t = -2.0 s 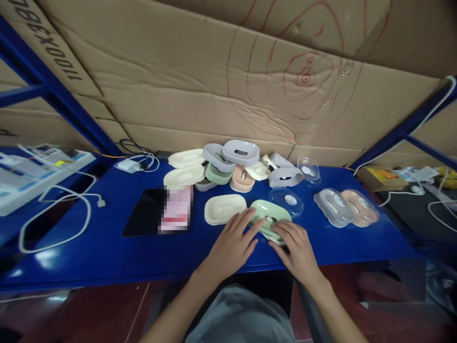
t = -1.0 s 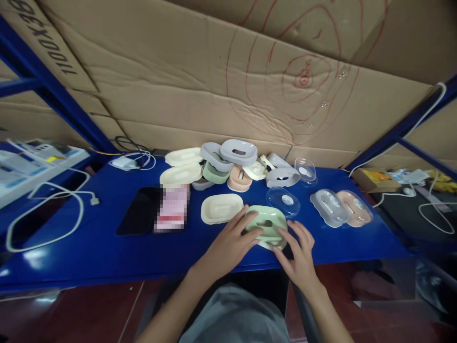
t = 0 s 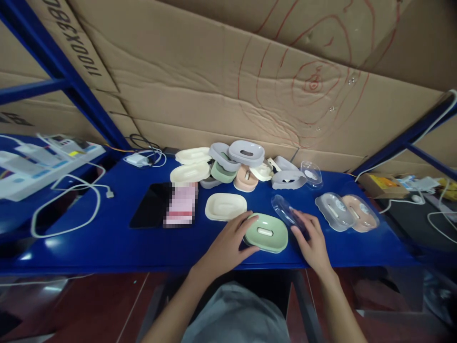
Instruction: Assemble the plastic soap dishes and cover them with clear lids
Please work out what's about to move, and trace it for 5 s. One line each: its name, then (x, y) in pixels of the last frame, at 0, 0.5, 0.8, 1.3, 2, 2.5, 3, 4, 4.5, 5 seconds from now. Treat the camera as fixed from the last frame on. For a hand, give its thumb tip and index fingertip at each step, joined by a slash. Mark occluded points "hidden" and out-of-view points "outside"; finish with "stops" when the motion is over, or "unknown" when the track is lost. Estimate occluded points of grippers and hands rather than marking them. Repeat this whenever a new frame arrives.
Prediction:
green slotted soap dish tray: (266, 232) (262, 227) (262, 227) (290, 206) stops
clear lid with round sticker: (288, 213) (264, 227) (263, 227) (292, 205) stops
cream soap dish base: (226, 206) (226, 206) (226, 206) (229, 205) (244, 223) (244, 233) (246, 238) hidden hidden hidden
grey slotted soap dish tray: (289, 180) (289, 180) (289, 180) (289, 180) (255, 190) (243, 214) (246, 221) (249, 223) (249, 216) (249, 204)
clear lid with round sticker: (311, 172) (311, 172) (311, 172) (311, 172) (311, 172) (311, 172) (311, 172) (250, 218) (250, 213) (250, 202)
left hand: (254, 246)/(259, 219) (255, 243)/(257, 212) (255, 244)/(258, 215) (236, 232)/(243, 219) (237, 236)/(243, 227) (236, 232)/(240, 213) (240, 237)/(245, 226) (239, 236)/(241, 212) stops
right hand: (291, 228)/(291, 212) (271, 248)/(267, 230) (270, 248)/(267, 228) (310, 193)/(310, 182) (285, 188)/(280, 176) (255, 230)/(246, 217) (273, 216)/(265, 206) (262, 218)/(261, 205) (254, 231)/(245, 213) (260, 212)/(248, 196)

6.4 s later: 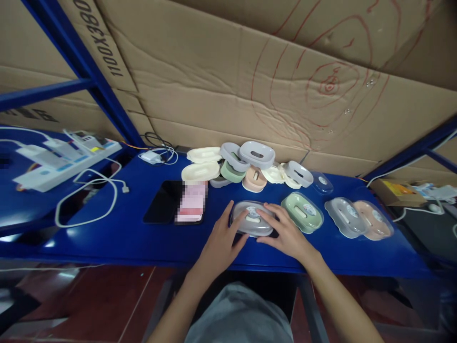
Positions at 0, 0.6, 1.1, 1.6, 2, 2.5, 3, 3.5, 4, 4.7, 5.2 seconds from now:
grey slotted soap dish tray: (253, 219) (253, 218) (275, 215) (288, 208) stops
clear lid with round sticker: (253, 216) (253, 215) (275, 213) (289, 206) stops
grey slotted soap dish tray: (299, 173) (299, 173) (299, 173) (299, 173) (298, 172) (274, 191) (252, 215) (245, 203) (257, 217) (258, 225) (256, 224)
cream soap dish base: (289, 177) (289, 177) (289, 177) (289, 177) (289, 177) (289, 177) (290, 174) (288, 187) (259, 236) stops
left hand: (245, 232)/(248, 211) (244, 231)/(249, 212) (247, 235)/(251, 213) (246, 235)/(252, 218) (246, 235)/(251, 223) (246, 232)/(245, 208) (246, 234)/(253, 223) (234, 225)/(241, 213) (245, 234)/(252, 226) (251, 244)/(253, 238) (251, 242)/(253, 238)
right hand: (259, 239)/(257, 210) (261, 236)/(259, 212) (272, 231)/(282, 213) (287, 223)/(296, 206) (303, 182)/(302, 177) (281, 208)/(275, 200) (287, 184)/(289, 183) (288, 207)/(289, 202) (281, 238)/(282, 223) (271, 244)/(266, 232) (281, 186)/(284, 167)

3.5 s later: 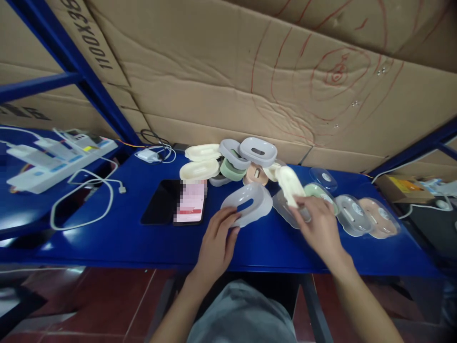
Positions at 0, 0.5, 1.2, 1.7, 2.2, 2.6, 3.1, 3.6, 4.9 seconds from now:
grey slotted soap dish tray: (246, 205) (259, 218) (259, 225) (258, 225) (258, 225) (257, 224) (257, 223) (255, 227) (256, 229)
cream soap dish base: (291, 186) (262, 236) (260, 241) (259, 239) (259, 240) (260, 239) (260, 238) hidden hidden
clear lid with round sticker: hidden hidden hidden hidden hidden (297, 167) (276, 196) (257, 222) (257, 224)
cream soap dish base: (272, 171) (272, 171) (272, 171) (272, 171) (277, 174) (241, 197) stops
left hand: (236, 226)/(242, 214) (247, 235)/(254, 226) (253, 244)/(255, 238) (253, 242)/(255, 238) (251, 242)/(256, 236) (251, 242)/(256, 236) (252, 240)/(256, 235) (251, 243)/(244, 230) (255, 243)/(255, 215)
right hand: (291, 207)/(293, 201) (284, 238)/(285, 223) (274, 245)/(269, 232) (283, 184)/(287, 164) (275, 175)/(280, 156) (291, 170)/(291, 162) (284, 194)/(279, 190) (262, 240)/(255, 227) (259, 244)/(252, 228)

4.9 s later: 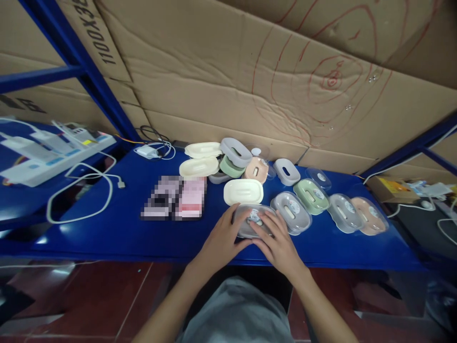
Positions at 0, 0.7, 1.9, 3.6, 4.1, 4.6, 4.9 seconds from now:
grey slotted soap dish tray: (254, 223) (254, 225) (256, 223) (339, 231) stops
clear lid with round sticker: (255, 219) (254, 221) (257, 219) (340, 228) stops
grey slotted soap dish tray: (286, 171) (286, 171) (286, 171) (286, 171) (287, 170) (284, 173) (235, 225)
clear lid with round sticker: (319, 179) (319, 179) (319, 179) (319, 179) (320, 174) (302, 244) (283, 226)
left hand: (252, 238)/(252, 211) (251, 239)/(252, 211) (250, 237)/(254, 211) (274, 201)/(279, 197) (285, 178)/(290, 178) (285, 196)/(283, 189) (247, 243)/(251, 240)
right hand: (256, 239)/(250, 223) (258, 241)/(255, 219) (261, 238)/(265, 212) (329, 180)/(328, 177) (309, 176)/(319, 166) (295, 271)/(301, 234) (277, 243)/(276, 223)

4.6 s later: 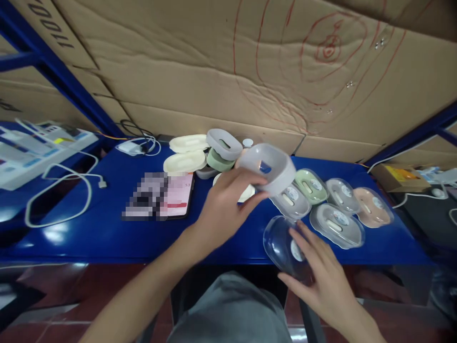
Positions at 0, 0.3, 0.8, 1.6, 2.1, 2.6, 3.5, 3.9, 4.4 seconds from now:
cream soap dish base: (234, 187) (234, 187) (232, 187) (228, 230) (227, 233) (227, 233) hidden hidden hidden
grey slotted soap dish tray: (266, 168) (215, 227) (218, 226) (229, 215) (228, 216) (228, 216) (229, 219) stops
clear lid with round sticker: (288, 248) (270, 226) (274, 222) (274, 222) (274, 222) (271, 220) (222, 218) stops
left hand: (269, 194)/(266, 186) (231, 245)/(235, 242) (223, 246)/(230, 235) (229, 233)/(233, 224) (193, 215)/(186, 197) (211, 226)/(207, 206) (220, 234)/(215, 208) stops
right hand: (285, 273)/(291, 234) (268, 241)/(266, 221) (245, 208)/(239, 199) (246, 231)/(239, 218) (245, 231)/(239, 217) (256, 232)/(250, 221) (242, 236)/(232, 222) (243, 234)/(230, 219) (240, 234)/(235, 211)

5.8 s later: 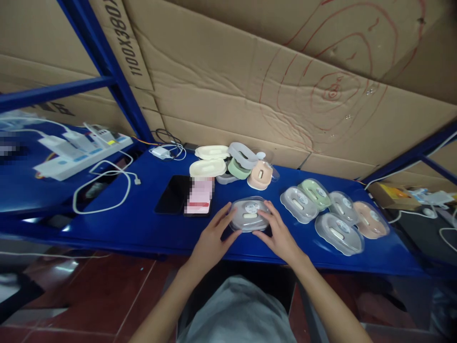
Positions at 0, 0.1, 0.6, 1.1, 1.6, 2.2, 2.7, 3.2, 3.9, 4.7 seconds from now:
grey slotted soap dish tray: (250, 216) (251, 216) (252, 217) (250, 216) (256, 212) (302, 171) stops
clear lid with round sticker: (251, 212) (251, 212) (253, 213) (251, 212) (256, 209) (302, 168) stops
grey slotted soap dish tray: (243, 155) (243, 155) (243, 155) (243, 155) (243, 155) (243, 155) (243, 155) (244, 163) (267, 167) (274, 205)
green slotted soap dish tray: (239, 170) (239, 170) (239, 170) (239, 170) (239, 170) (239, 170) (238, 168) (234, 175) (255, 202) (271, 211)
cream soap dish base: (212, 152) (212, 152) (212, 152) (212, 152) (212, 152) (212, 152) (212, 152) (212, 152) (212, 152) (244, 203)
left hand: (238, 230)/(239, 208) (239, 231)/(240, 208) (240, 231)/(241, 209) (238, 229)/(238, 208) (238, 228)/(235, 203) (236, 226)/(242, 216) (236, 177)/(244, 174) (239, 182)/(237, 180) (246, 212)/(256, 206) (222, 211)/(236, 201)
right hand: (256, 231)/(257, 210) (256, 232)/(259, 210) (256, 232)/(257, 210) (256, 230)/(259, 206) (265, 228)/(267, 208) (306, 175)/(307, 165) (271, 179)/(265, 170) (247, 176)/(241, 164) (273, 182)/(271, 166) (283, 226)/(277, 213)

